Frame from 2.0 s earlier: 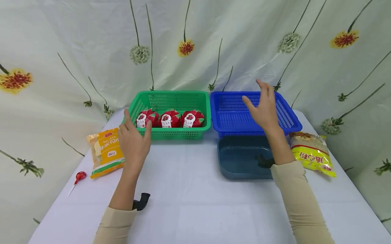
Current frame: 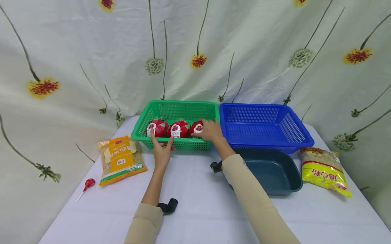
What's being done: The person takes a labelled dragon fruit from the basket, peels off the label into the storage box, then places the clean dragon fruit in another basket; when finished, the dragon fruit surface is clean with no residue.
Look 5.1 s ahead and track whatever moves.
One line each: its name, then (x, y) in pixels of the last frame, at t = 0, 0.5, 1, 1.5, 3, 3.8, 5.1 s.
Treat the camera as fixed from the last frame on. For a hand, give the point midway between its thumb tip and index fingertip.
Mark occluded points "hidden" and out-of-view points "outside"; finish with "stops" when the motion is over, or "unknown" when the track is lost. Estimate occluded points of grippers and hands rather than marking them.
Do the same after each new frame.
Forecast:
red dragon fruit: (197, 129) (199, 125) (201, 120) (205, 130) (197, 185) (198, 173) (191, 176)
white and red fruit label: (198, 129) (199, 128) (200, 123) (206, 136) (198, 191) (204, 177) (199, 175)
left hand: (155, 132) (154, 133) (150, 133) (151, 132) (150, 132) (151, 132) (178, 161)
right hand: (188, 126) (187, 125) (189, 118) (193, 130) (187, 183) (198, 172) (194, 175)

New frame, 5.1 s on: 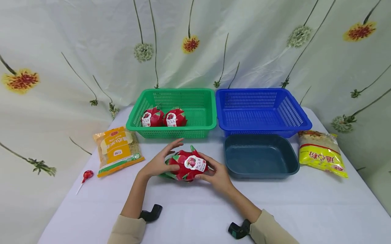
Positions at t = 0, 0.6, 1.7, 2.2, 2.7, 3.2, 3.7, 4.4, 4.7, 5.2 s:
white and red fruit label: (195, 163) (195, 163) (199, 161) (201, 162) (200, 160) (200, 161) (231, 149) (254, 157) stops
left hand: (173, 150) (180, 162) (183, 161) (185, 162) stops
right hand: (190, 164) (189, 165) (199, 155) (202, 156) (202, 157) (202, 158) (235, 142) (246, 148) (242, 150) (242, 156)

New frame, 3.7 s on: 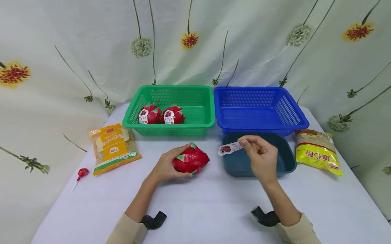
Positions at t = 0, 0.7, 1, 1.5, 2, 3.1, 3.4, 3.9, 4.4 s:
white and red fruit label: (230, 148) (252, 156) stops
right hand: (234, 140) (244, 147) (240, 148) (240, 154) (240, 154) (262, 139) (289, 117) (286, 118) unknown

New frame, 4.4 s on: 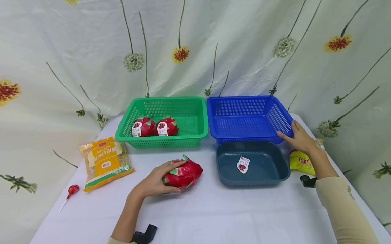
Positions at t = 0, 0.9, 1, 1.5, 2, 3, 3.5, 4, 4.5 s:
red dragon fruit: (183, 174) (185, 170) (186, 167) (213, 109) (240, 101) (241, 120) (245, 123) (245, 123) (260, 122)
left hand: (176, 175) (178, 174) (179, 169) (206, 110) (233, 95) (238, 115) (239, 119) (237, 122) (253, 123)

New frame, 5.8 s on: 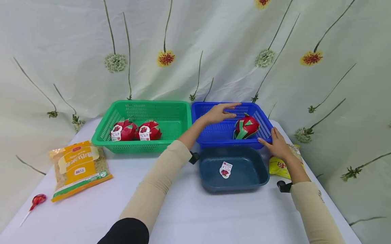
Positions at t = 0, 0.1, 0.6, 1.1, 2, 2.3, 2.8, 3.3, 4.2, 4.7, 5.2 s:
red dragon fruit: (149, 131) (149, 131) (149, 131) (149, 131) (145, 130) (146, 131) (151, 125) (170, 116) (172, 187) (173, 186) (172, 184)
white and red fruit label: (144, 134) (144, 134) (144, 134) (144, 134) (143, 133) (143, 133) (148, 125) (170, 125) (179, 191) stops
left hand: (229, 111) (222, 103) (110, 95) (87, 136) (111, 140) (111, 141) (111, 141) (112, 138) stops
right hand: (257, 133) (258, 133) (254, 132) (191, 107) (134, 124) (133, 127) (139, 118) (156, 114) (158, 190) (160, 184) (171, 181)

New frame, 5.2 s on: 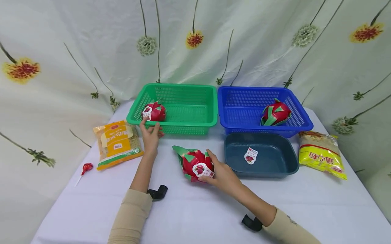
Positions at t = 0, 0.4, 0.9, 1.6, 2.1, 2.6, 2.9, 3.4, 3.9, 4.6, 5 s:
red dragon fruit: (197, 165) (194, 163) (191, 159) (193, 159) (190, 159) (189, 156) (190, 156) (191, 158) (192, 158) (193, 156) (196, 157)
white and red fruit label: (203, 171) (202, 167) (199, 161) (199, 159) (198, 159) (197, 154) (198, 156) (199, 158) (200, 158) (199, 158) (197, 163)
left hand: (145, 119) (153, 123) (185, 154) (186, 157) (185, 157) (183, 154) (184, 155) (184, 157) stops
right hand: (196, 163) (195, 161) (191, 157) (193, 156) (193, 155) (199, 149) (199, 149) (198, 151) (200, 152) (200, 156) (200, 162)

